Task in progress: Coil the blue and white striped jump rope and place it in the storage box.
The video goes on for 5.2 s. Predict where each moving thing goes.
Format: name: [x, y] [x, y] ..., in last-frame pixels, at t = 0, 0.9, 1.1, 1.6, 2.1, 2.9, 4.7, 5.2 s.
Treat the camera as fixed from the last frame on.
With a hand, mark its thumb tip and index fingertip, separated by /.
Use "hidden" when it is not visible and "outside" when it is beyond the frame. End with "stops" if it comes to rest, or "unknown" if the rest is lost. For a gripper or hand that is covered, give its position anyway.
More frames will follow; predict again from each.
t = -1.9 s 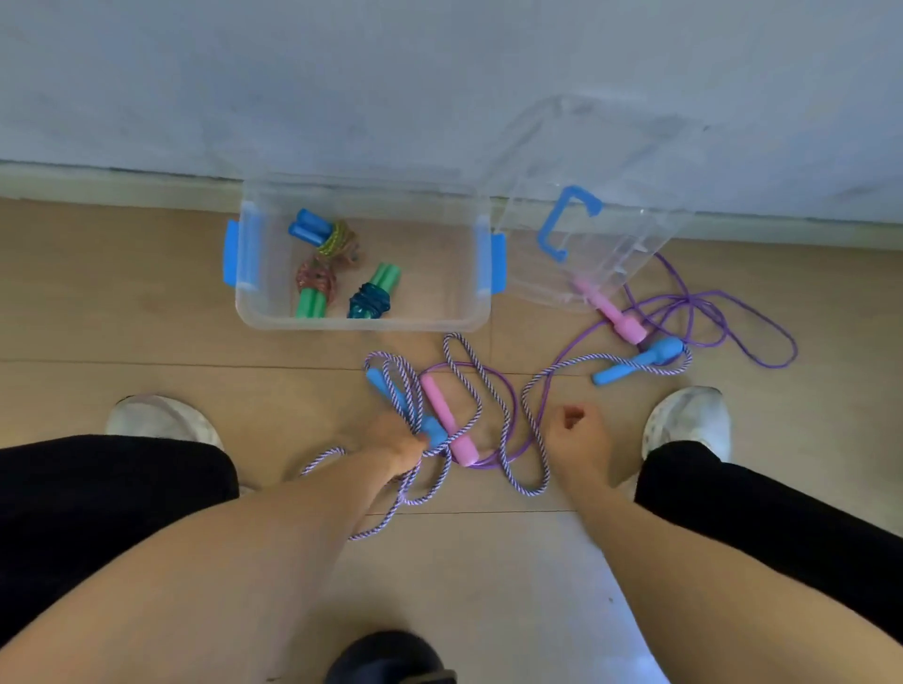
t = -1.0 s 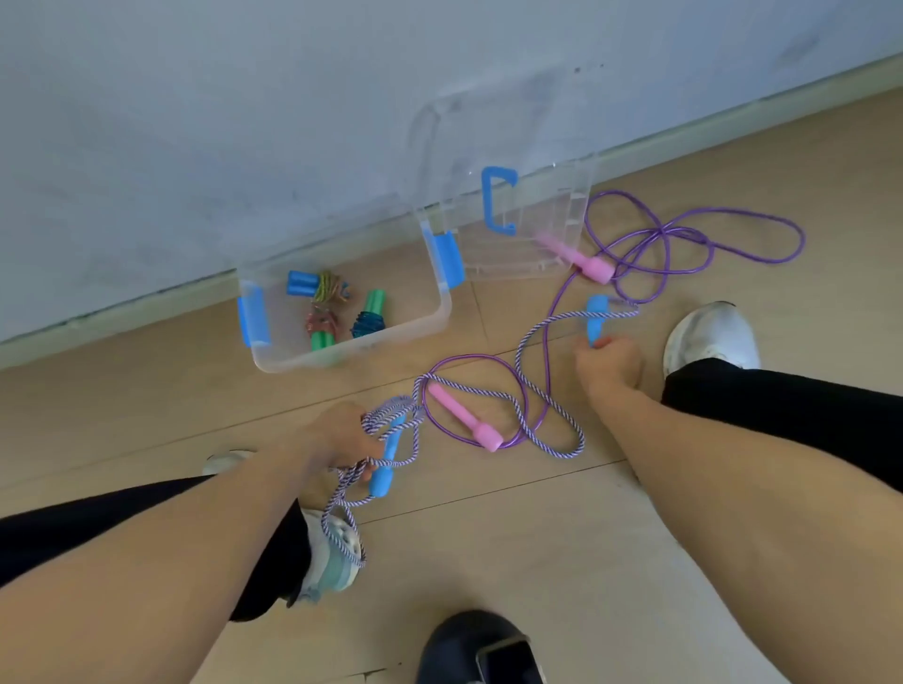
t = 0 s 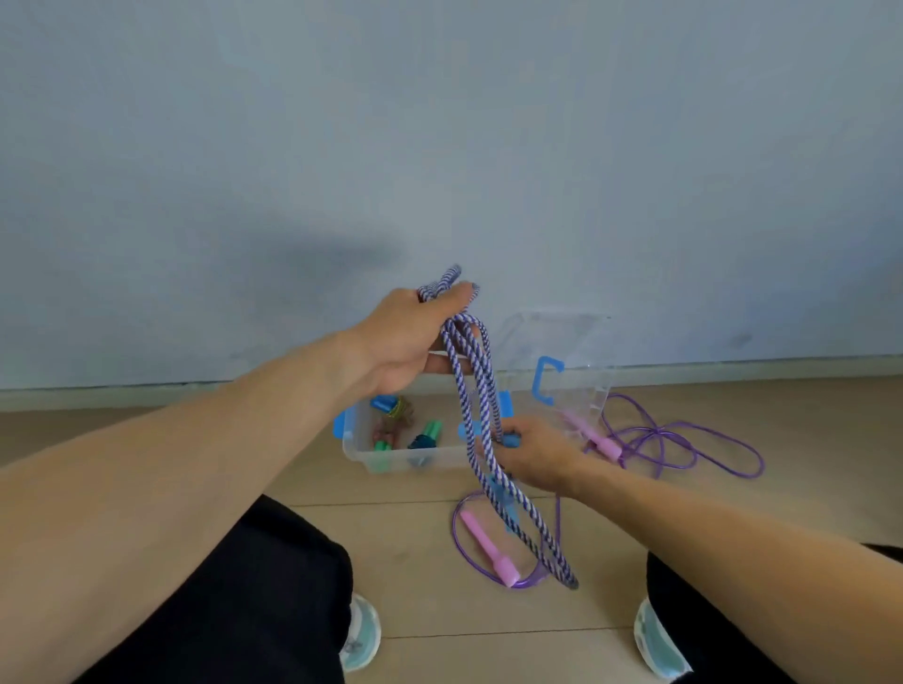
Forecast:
blue and white striped jump rope with blue handles: [483, 409] [569, 395] [563, 339] [550, 313] [546, 302] [515, 297] [560, 297] [567, 229]
left hand: [472, 291]/[474, 307] [518, 350]/[474, 368] [573, 289]/[561, 342] [552, 319]/[535, 251] [539, 258]/[525, 246] [509, 251]/[513, 278] [567, 308]/[565, 328] [588, 234]/[580, 263]
right hand: [470, 444]/[481, 453] [615, 315]/[644, 339] [600, 262]/[611, 293] [591, 239]/[590, 278] [599, 226]/[596, 258] [550, 286]/[550, 266] [586, 305]/[577, 233] [618, 193]/[592, 235]

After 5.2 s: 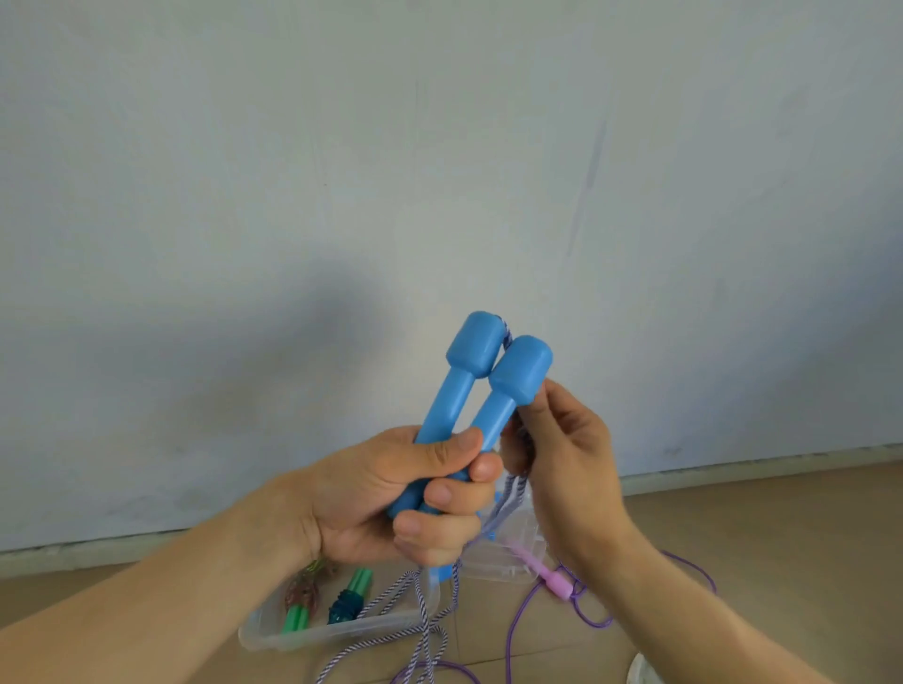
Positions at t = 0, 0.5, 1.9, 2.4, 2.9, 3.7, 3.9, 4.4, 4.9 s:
blue and white striped jump rope with blue handles: [473, 423] [458, 465] [479, 477] [476, 468] [474, 459] [474, 451] [462, 434] [439, 445] [493, 588]
left hand: [491, 440]/[484, 475] [472, 489]/[444, 512] [477, 520]/[468, 547] unknown
right hand: [524, 377]/[503, 418] [474, 489]/[472, 506] [503, 465]/[492, 473] unknown

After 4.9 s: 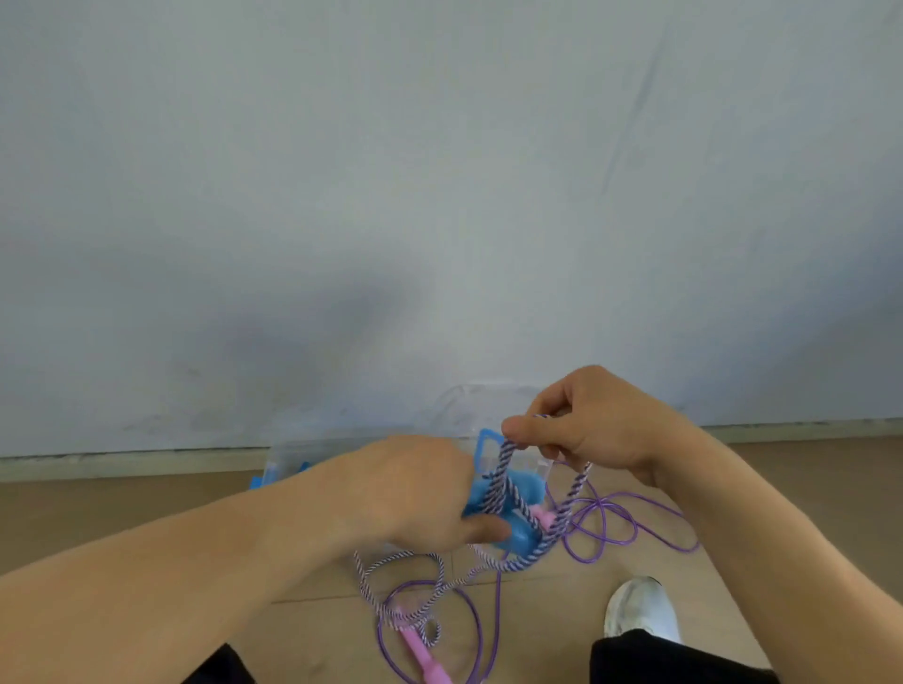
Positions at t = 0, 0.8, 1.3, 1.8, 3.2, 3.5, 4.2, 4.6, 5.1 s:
blue and white striped jump rope with blue handles: [501, 511] [513, 404] [472, 369] [456, 384] [511, 423] [490, 397] [444, 355] [448, 378] [488, 503]
left hand: [509, 524]/[441, 502] [509, 363]/[467, 466] [481, 341]/[449, 418] [469, 360]/[433, 410] [510, 395]/[518, 472] [477, 360]/[483, 446] [450, 328]/[426, 379] [458, 365]/[420, 396] [521, 430]/[455, 502]
right hand: [495, 427]/[519, 454] [501, 404]/[479, 381] [480, 388]/[478, 428] [463, 426]/[466, 460] [486, 436]/[475, 419] [481, 406]/[493, 426] [455, 402]/[433, 433] [473, 402]/[465, 456] [496, 410]/[518, 456]

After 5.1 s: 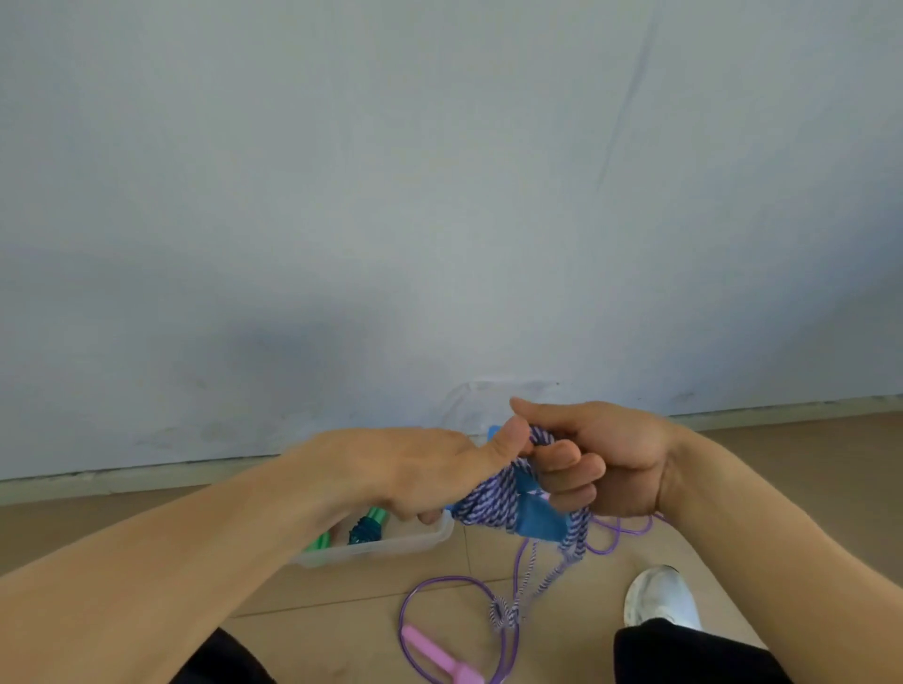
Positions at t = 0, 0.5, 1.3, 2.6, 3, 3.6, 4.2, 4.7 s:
blue and white striped jump rope with blue handles: [504, 501] [536, 467] [532, 400] [477, 391] [482, 382] [508, 487] [580, 549] [542, 468]
left hand: [533, 426]/[470, 501] [547, 434]/[536, 520] [535, 387]/[547, 446] [453, 367]/[446, 417] [458, 353]/[454, 382] [522, 412]/[502, 450] [589, 501]/[542, 564] [544, 421]/[524, 501]
right hand: [506, 408]/[531, 452] [529, 419]/[505, 407] [512, 399]/[536, 413] [479, 420]/[480, 459] [477, 427]/[468, 462] [507, 432]/[521, 466] [552, 424]/[550, 422] [552, 417]/[531, 401]

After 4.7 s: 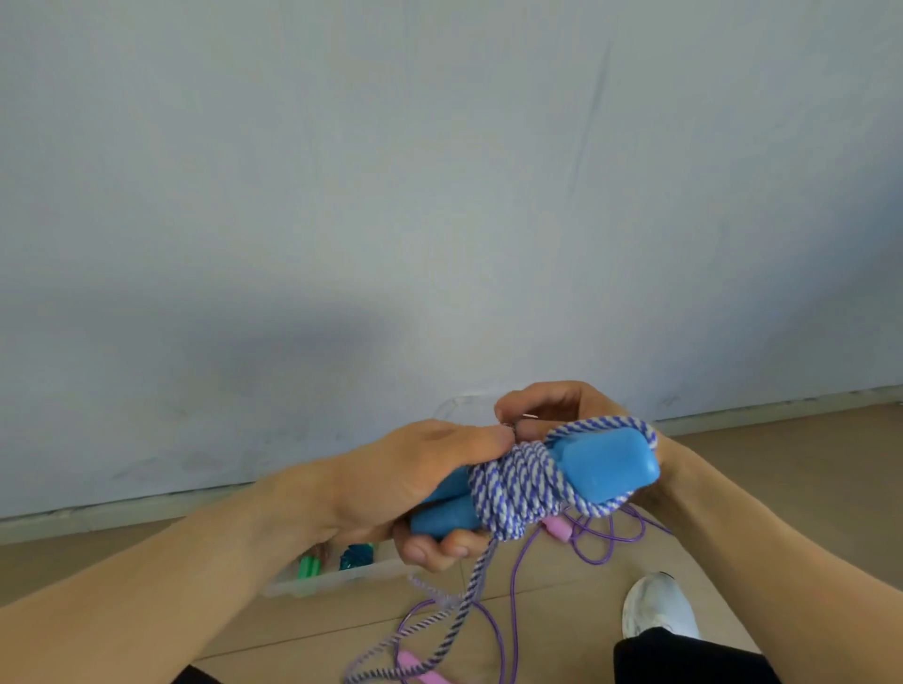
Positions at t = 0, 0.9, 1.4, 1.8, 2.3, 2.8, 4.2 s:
blue and white striped jump rope with blue handles: [522, 484] [454, 385] [487, 472] [524, 550] [511, 483] [489, 428] [519, 404]
left hand: [521, 437]/[504, 519] [434, 345]/[430, 392] [487, 428]/[454, 443] [537, 520]/[480, 521] [517, 458]/[494, 489] [486, 388]/[497, 466] [519, 428]/[482, 358]
right hand: [531, 432]/[510, 417] [469, 432]/[455, 432] [485, 441]/[488, 472] [532, 405]/[547, 428] [552, 475]/[601, 484] [498, 431]/[462, 411] [512, 382]/[523, 436]

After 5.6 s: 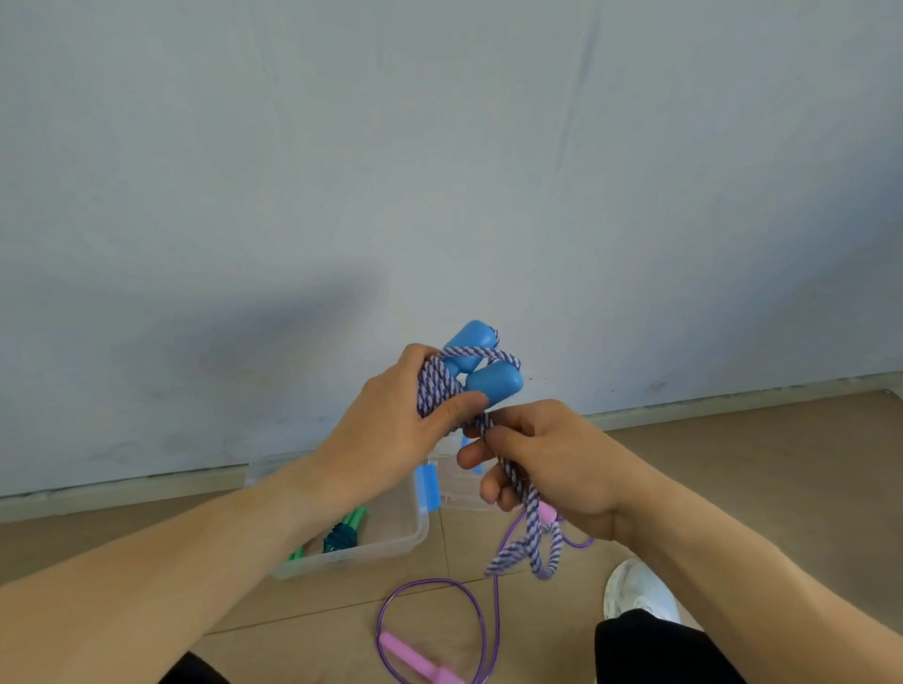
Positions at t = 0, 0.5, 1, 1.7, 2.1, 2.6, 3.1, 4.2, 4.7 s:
blue and white striped jump rope with blue handles: [456, 391] [482, 413] [516, 521] [493, 498] [459, 471] [446, 459] [445, 401] [456, 442] [436, 403]
left hand: [483, 393]/[454, 370] [490, 445]/[473, 377] [533, 582]/[500, 507] [515, 505]/[522, 492] [489, 467]/[482, 473] [477, 416]/[466, 501] [452, 351]/[454, 404] [492, 449]/[481, 425] [475, 401]/[471, 385]
right hand: [486, 430]/[458, 441] [498, 446]/[489, 455] [556, 380]/[550, 391] [569, 414]/[588, 421] [521, 416]/[486, 334] [495, 423]/[470, 417] [494, 416]/[489, 436] [504, 417]/[505, 394] [545, 367]/[552, 333]

